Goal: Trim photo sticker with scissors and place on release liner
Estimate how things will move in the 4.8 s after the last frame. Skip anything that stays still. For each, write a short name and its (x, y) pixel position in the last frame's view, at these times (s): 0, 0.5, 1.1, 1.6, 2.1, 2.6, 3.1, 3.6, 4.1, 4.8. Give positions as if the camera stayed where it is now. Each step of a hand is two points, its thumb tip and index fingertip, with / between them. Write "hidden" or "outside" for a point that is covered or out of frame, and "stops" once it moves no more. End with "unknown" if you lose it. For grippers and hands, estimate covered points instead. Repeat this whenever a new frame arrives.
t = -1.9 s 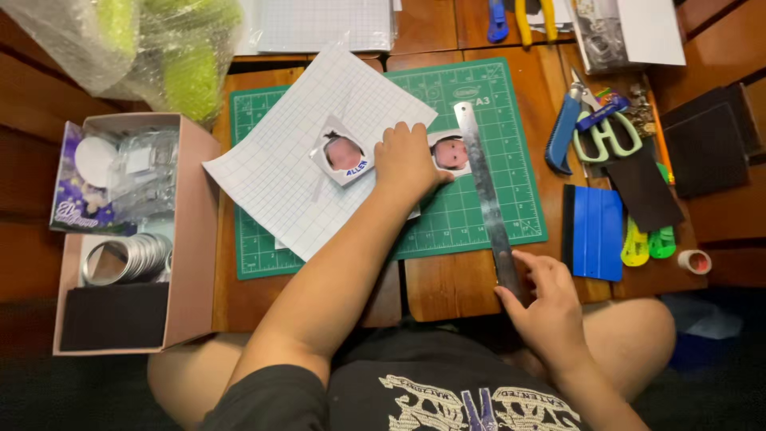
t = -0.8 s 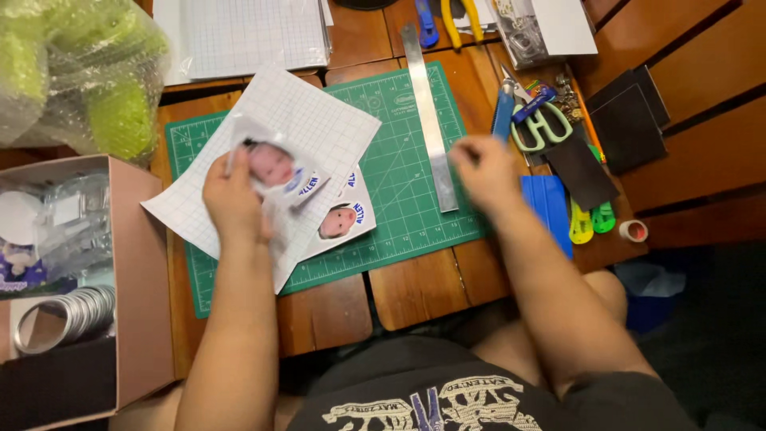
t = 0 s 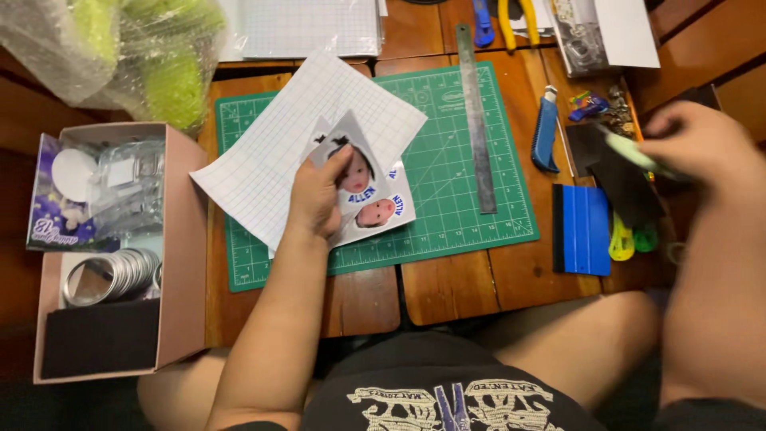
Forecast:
baby photo sticker: (352, 165) (397, 159) (413, 162) (409, 166) (403, 174) (400, 185) (397, 187) (432, 136) (420, 113) (421, 119)
scissors with pale green handles: (628, 150) (541, 200) (461, 192) (466, 192) (470, 196) (476, 198) (498, 178) (501, 157) (482, 175) (478, 182)
left hand: (350, 149)/(346, 136) (400, 131)/(398, 144) (420, 134)/(415, 146) (419, 140)/(412, 150) (432, 164)/(425, 166) (426, 175)/(420, 172) (427, 180)/(416, 172) (357, 93)/(415, 114) (425, 111)/(408, 123) (423, 122)/(408, 133)
right hand: (641, 149)/(652, 135) (519, 195)/(522, 169) (440, 205)/(440, 177) (447, 213)/(448, 187) (451, 216)/(450, 188) (458, 222)/(454, 188) (472, 207)/(469, 173) (461, 156)/(485, 139) (460, 177)/(461, 159) (456, 191)/(452, 173)

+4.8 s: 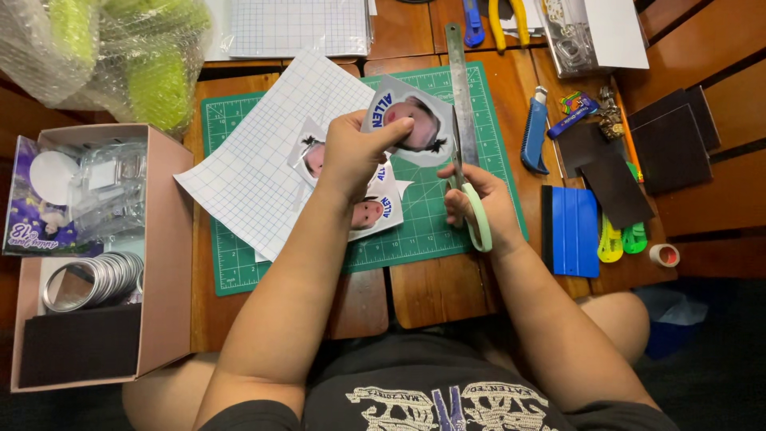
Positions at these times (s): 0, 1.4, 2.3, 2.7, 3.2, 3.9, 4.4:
baby photo sticker: (408, 121) (408, 130) (416, 132) (420, 133) (420, 140) (414, 150) (414, 170)
scissors with pale green handles: (466, 186) (462, 186) (460, 182) (462, 181) (467, 179) (473, 181) (483, 158)
left hand: (410, 124)/(396, 135) (411, 128)/(404, 136) (418, 117)/(413, 132) (425, 115)/(415, 134) (428, 126)/(418, 140) (428, 148)/(416, 152) (435, 168)/(424, 160)
right hand: (444, 194)/(440, 175) (439, 198)/(442, 182) (436, 192)/(439, 176) (440, 190)/(443, 177) (446, 188)/(448, 173) (454, 196)/(455, 176) (452, 171)/(455, 150)

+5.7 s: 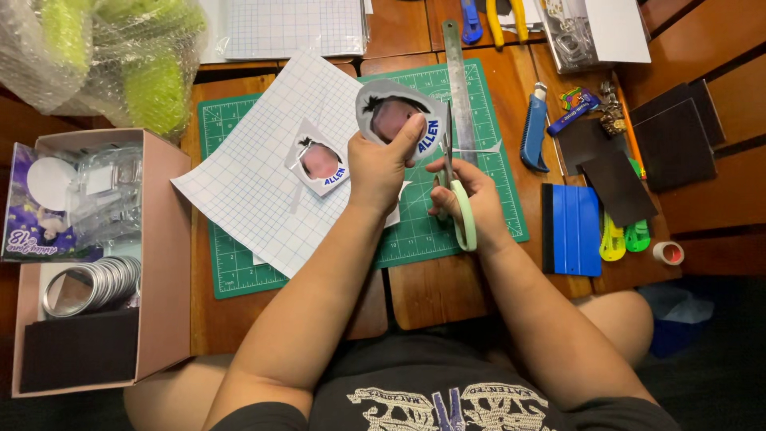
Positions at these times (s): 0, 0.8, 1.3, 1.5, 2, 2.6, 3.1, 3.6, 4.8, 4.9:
baby photo sticker: (400, 121) (403, 120) (397, 125) (303, 105) (285, 129) (263, 162) stops
baby photo sticker: (318, 160) (318, 160) (318, 160) (318, 160) (318, 160) (336, 157) (427, 148) (409, 131) (423, 142) (423, 143)
scissors with pale green handles: (454, 182) (463, 182) (462, 182) (480, 183) (476, 191) (496, 178) (478, 141) (462, 177) (471, 179) (472, 179)
left hand: (424, 117)/(411, 130) (427, 131)/(412, 135) (423, 139)/(405, 138) (328, 125)/(312, 114) (302, 170)/(280, 137) (338, 131)/(329, 122) (428, 130)/(416, 120) (392, 114)/(393, 129) (411, 120)/(408, 132) (411, 120)/(407, 132)
right hand: (430, 189)/(430, 167) (440, 194)/(442, 176) (442, 195)/(443, 181) (471, 176)/(455, 176) (476, 185)/(450, 184) (474, 178)/(469, 163) (438, 151)/(466, 129) (443, 179)/(442, 162) (452, 185)/(450, 169) (453, 185)/(450, 168)

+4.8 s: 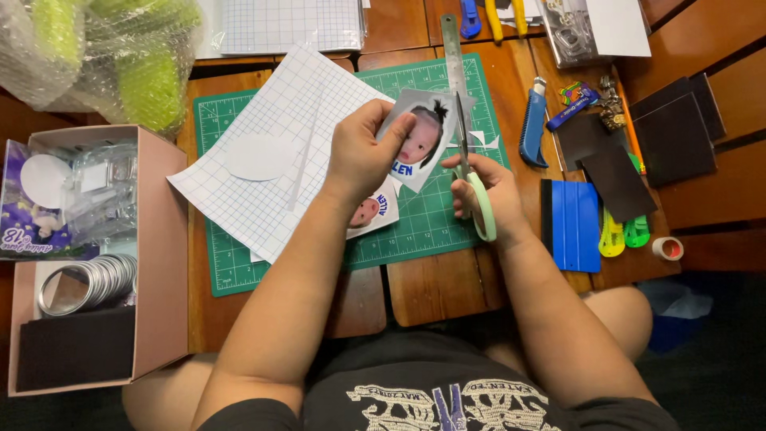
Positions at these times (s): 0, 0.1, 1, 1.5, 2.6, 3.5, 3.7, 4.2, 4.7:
baby photo sticker: (419, 136) (418, 137) (406, 144) (401, 145) (393, 105) (399, 109) (403, 111) (404, 121) (408, 130)
scissors with pale green handles: (469, 175) (470, 175) (475, 180) (489, 164) (449, 179) (457, 175) (460, 175) stops
left hand: (408, 115)/(405, 127) (408, 115)/(404, 127) (406, 124)/(400, 128) (405, 131)/(398, 132) (409, 117)/(398, 125) (419, 118)/(406, 146) (425, 122)/(413, 139) (420, 136)/(410, 139) (424, 146)/(415, 147)
right hand: (449, 180)/(448, 164) (450, 181)/(448, 163) (457, 195)/(456, 176) (462, 178)/(461, 160) (427, 182)/(425, 162) (435, 187)/(437, 168) (436, 187)/(438, 168) (439, 190)/(441, 172) (441, 193)/(444, 174)

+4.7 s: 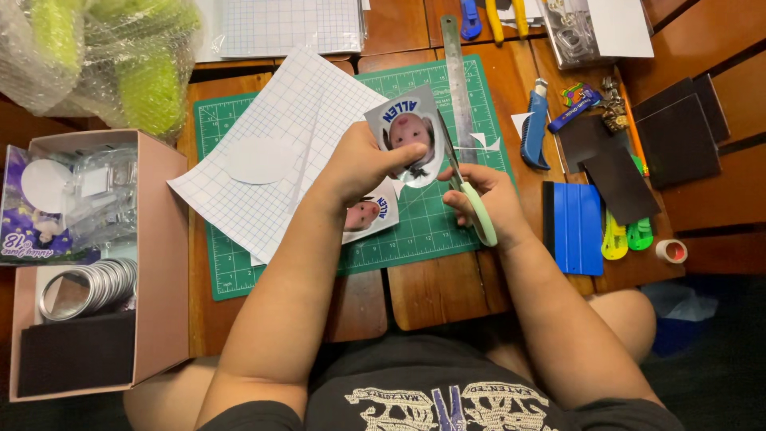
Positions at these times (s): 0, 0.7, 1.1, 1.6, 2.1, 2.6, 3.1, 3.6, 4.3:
baby photo sticker: (407, 135) (418, 142) (417, 146) (408, 153) (408, 128) (409, 132) (398, 129) (422, 126) (379, 117)
scissors with pale green handles: (462, 182) (462, 181) (462, 176) (466, 179) (461, 179) (463, 181) (469, 179) (471, 144) (442, 172)
left hand: (423, 150)/(414, 151) (427, 124)/(419, 134) (425, 132)/(414, 141) (422, 144)/(412, 148) (408, 117)/(405, 124) (413, 121)/(408, 122) (405, 119)/(398, 121) (416, 112)/(416, 121) (401, 105)/(390, 121)
right hand: (441, 197)/(444, 177) (440, 187)/(443, 170) (441, 185)/(443, 168) (445, 193)/(445, 173) (439, 189)/(442, 176) (443, 187)/(442, 174) (447, 193)/(450, 178) (429, 149)/(454, 131) (417, 175)/(420, 157)

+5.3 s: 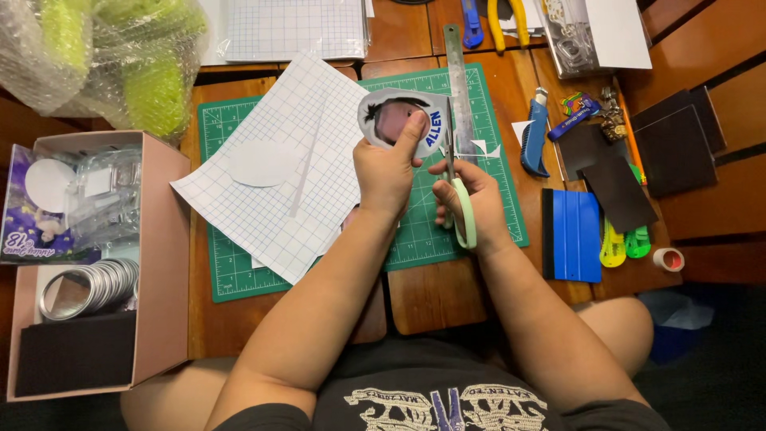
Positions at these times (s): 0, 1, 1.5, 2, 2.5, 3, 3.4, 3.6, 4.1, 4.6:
baby photo sticker: (402, 123) (413, 129) (420, 134) (337, 122) (299, 164) (308, 163) stops
scissors with pale green handles: (455, 180) (471, 186) (474, 187) (483, 191) (475, 181) (353, 207) (273, 138) (289, 141) (285, 135) (283, 149)
blue utility knife: (535, 134) (535, 134) (535, 134) (535, 134) (535, 134) (535, 134) (537, 132) (537, 131) (583, 142) (606, 170)
left hand: (422, 113)/(414, 131) (431, 139)/(414, 149) (439, 148)/(418, 152) (347, 130)/(336, 123) (322, 194)/(301, 149) (348, 172)/(361, 170) (281, 132)/(278, 143) (299, 140)/(291, 141) (300, 123)/(281, 108) (398, 195)/(401, 198)
right hand: (432, 182)/(431, 171) (451, 199)/(452, 181) (454, 202)/(456, 185) (486, 176)/(452, 190) (487, 171)/(444, 175) (362, 221)/(359, 185) (513, 164)/(537, 140) (516, 159)/(541, 133) (574, 175)/(596, 145) (597, 191)/(620, 168)

